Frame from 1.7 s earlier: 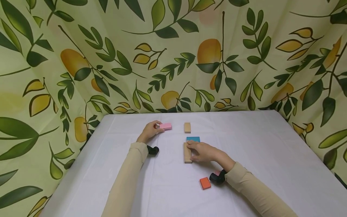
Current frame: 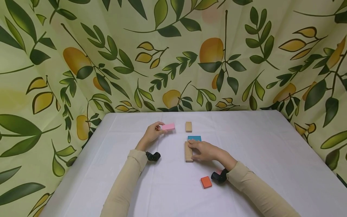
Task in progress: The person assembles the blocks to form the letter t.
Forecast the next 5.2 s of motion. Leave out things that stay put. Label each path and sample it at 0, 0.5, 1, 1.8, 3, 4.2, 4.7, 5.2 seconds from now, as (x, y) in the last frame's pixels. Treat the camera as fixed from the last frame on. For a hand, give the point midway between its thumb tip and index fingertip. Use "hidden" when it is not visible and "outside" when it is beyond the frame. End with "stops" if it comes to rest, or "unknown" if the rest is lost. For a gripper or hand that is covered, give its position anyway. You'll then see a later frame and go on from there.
small pink rectangular block: (169, 127) (169, 128) (171, 130) (172, 133) (176, 136) (180, 137) stops
left hand: (167, 129) (168, 130) (170, 132) (172, 135) (175, 138) (179, 139) stops

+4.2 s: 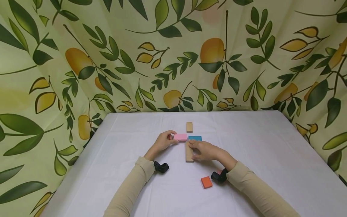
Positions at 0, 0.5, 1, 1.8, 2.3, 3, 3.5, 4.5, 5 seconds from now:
left hand: (179, 139) (180, 139) (180, 140) (180, 140) (181, 141) (181, 141) (181, 141) (180, 142) (185, 148)

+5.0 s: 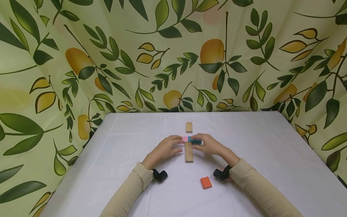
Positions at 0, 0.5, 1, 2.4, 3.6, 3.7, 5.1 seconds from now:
left hand: (185, 148) (190, 152) stops
right hand: (193, 144) (195, 137) (197, 131) (195, 126) (193, 128) stops

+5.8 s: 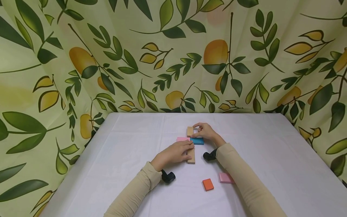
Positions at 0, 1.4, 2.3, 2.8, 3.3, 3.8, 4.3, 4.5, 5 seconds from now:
right hand: (194, 132) (194, 132) (195, 131) (198, 132) (198, 133) (199, 134) (200, 137) (201, 138) (202, 142)

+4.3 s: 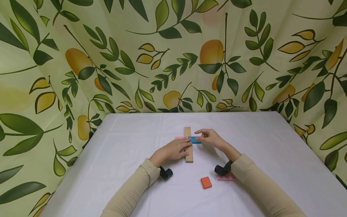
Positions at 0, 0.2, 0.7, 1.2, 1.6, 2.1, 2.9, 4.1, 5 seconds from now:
right hand: (198, 136) (198, 137) (200, 141) (201, 146) (202, 149) (203, 155) (205, 163) (208, 178) (209, 186)

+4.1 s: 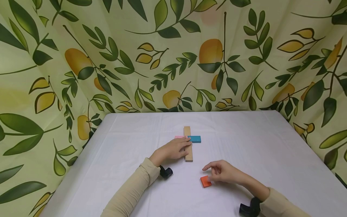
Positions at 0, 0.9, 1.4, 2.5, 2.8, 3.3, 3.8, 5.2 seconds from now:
orange square block: (205, 181) (205, 182) (205, 180) (200, 173) (197, 171) (196, 168) (194, 167) (193, 166)
right hand: (208, 177) (208, 185) (207, 184) (203, 176) (201, 175) (199, 172) stops

